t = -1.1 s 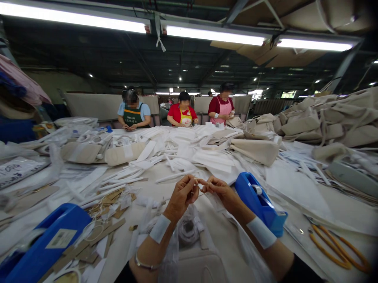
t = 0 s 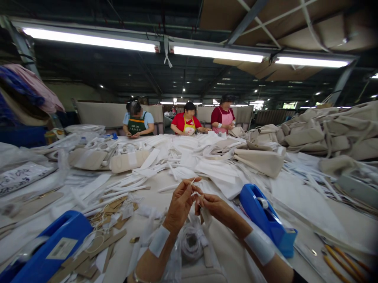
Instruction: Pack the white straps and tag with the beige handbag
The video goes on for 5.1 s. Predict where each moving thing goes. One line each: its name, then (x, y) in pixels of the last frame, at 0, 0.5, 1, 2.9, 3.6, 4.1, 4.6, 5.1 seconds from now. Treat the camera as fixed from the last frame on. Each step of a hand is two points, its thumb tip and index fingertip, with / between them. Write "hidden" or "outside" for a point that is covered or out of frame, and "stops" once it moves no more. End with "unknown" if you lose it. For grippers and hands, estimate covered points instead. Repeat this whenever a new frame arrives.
brown tag with white string: (206, 216) (202, 209) (204, 200) hidden hidden hidden (176, 208) (179, 209)
left hand: (193, 185)/(196, 188) (191, 185)/(192, 187) (179, 184)/(178, 188) (174, 216)/(175, 207) (176, 218)/(176, 208) (176, 212)/(173, 205) (170, 207)/(167, 203) (167, 206)/(163, 203)
right hand: (202, 200)/(201, 208) (198, 189)/(194, 196) (196, 181)/(194, 185) (180, 210)/(180, 211) (186, 210)/(182, 211) (183, 216)/(179, 213) (179, 210)/(178, 213) (180, 211)/(182, 211)

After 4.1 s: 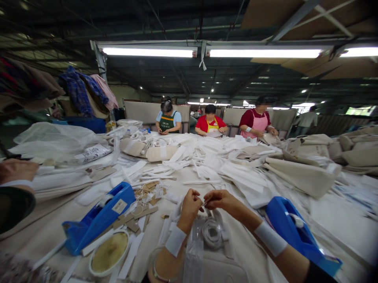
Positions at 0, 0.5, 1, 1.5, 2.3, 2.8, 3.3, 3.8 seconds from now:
brown tag with white string: hidden (202, 199) (204, 200) (203, 201) (210, 196) (215, 193) hidden hidden
beige handbag with coiled white straps: (210, 265) (210, 265) (210, 265) (210, 265) (210, 265) (210, 265) (210, 265) outside
left hand: (201, 202)/(199, 195) (197, 196)/(194, 193) (194, 195)/(190, 191) (201, 198)/(201, 197) (204, 206)/(210, 204) (207, 211)/(212, 210) (186, 192)/(191, 185) (166, 263)/(161, 243)
right hand: (209, 205)/(206, 202) (205, 201)/(203, 203) (204, 202)/(206, 203) (208, 205)/(207, 203) (223, 216)/(214, 215) (215, 193)/(211, 194) (230, 268)/(235, 241) (226, 273)/(231, 275)

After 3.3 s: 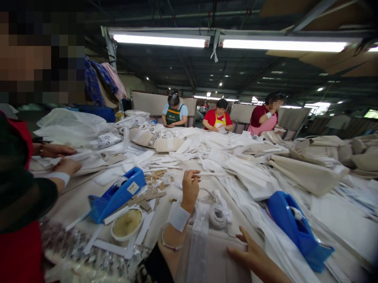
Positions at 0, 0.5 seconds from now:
beige handbag with coiled white straps: (210, 250) (201, 262)
left hand: (194, 180)/(198, 174) (176, 235)/(170, 220)
right hand: (231, 245)/(236, 226) (226, 248)/(231, 251)

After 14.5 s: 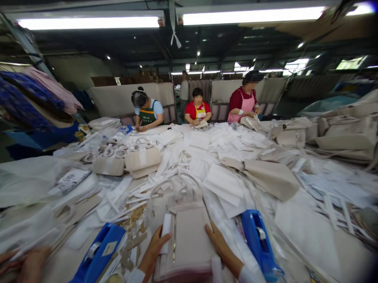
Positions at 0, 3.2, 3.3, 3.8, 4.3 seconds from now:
beige handbag with long strap: (187, 240) (183, 233) stops
white foam sheet: hidden (191, 213) (191, 213) (189, 243) (189, 243)
translucent white strap sleeve: hidden (188, 178) (188, 174) (215, 199) (186, 216)
left hand: (172, 233)/(169, 226) (191, 226)/(193, 213) (193, 229)/(193, 214) (211, 239)/(209, 215) (198, 278)/(207, 263)

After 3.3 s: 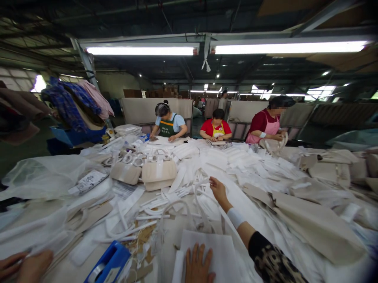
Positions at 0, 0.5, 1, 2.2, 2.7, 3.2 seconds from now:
white foam sheet: (210, 252) outside stops
translucent white strap sleeve: (207, 198) (247, 244) (212, 263) (199, 233) hidden hidden
left hand: (211, 276)/(212, 253) outside/(245, 270) outside outside unknown
right hand: (213, 182)/(210, 177) outside/(244, 277) outside outside unknown

